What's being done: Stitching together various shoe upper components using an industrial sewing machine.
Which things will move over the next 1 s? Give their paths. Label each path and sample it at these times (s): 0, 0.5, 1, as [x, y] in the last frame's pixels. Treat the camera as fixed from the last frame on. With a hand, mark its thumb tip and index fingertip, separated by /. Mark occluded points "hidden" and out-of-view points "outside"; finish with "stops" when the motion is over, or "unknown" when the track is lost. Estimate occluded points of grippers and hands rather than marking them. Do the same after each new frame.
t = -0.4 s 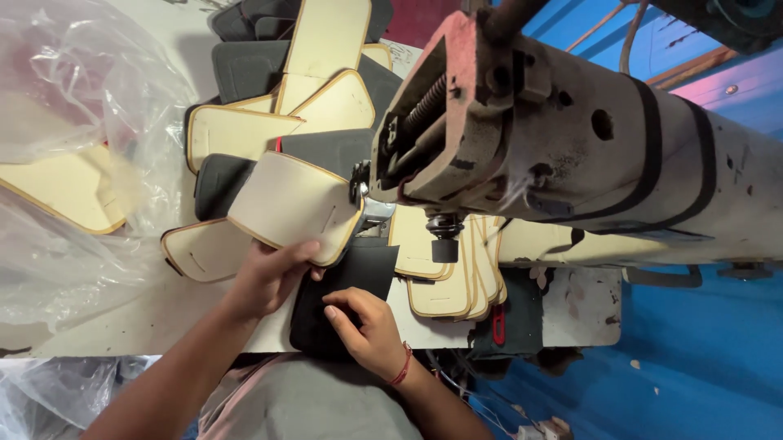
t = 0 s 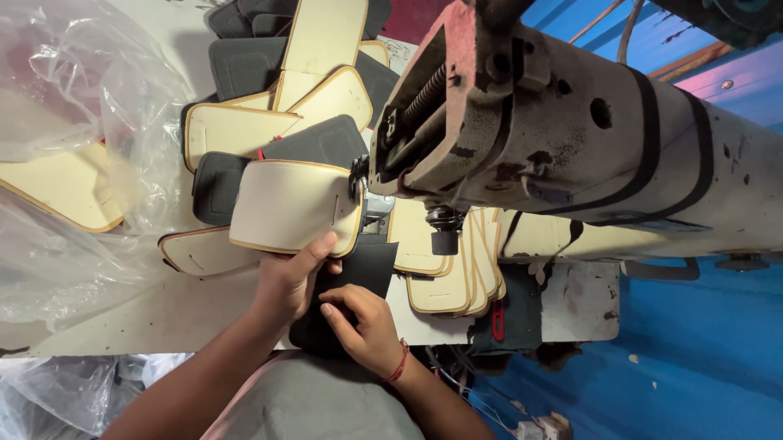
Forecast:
cream shoe upper piece with tan edging: [295, 208] [300, 187] [293, 194]
left hand: [329, 239]/[326, 224] [339, 216]/[336, 215] [313, 213]/[335, 219]

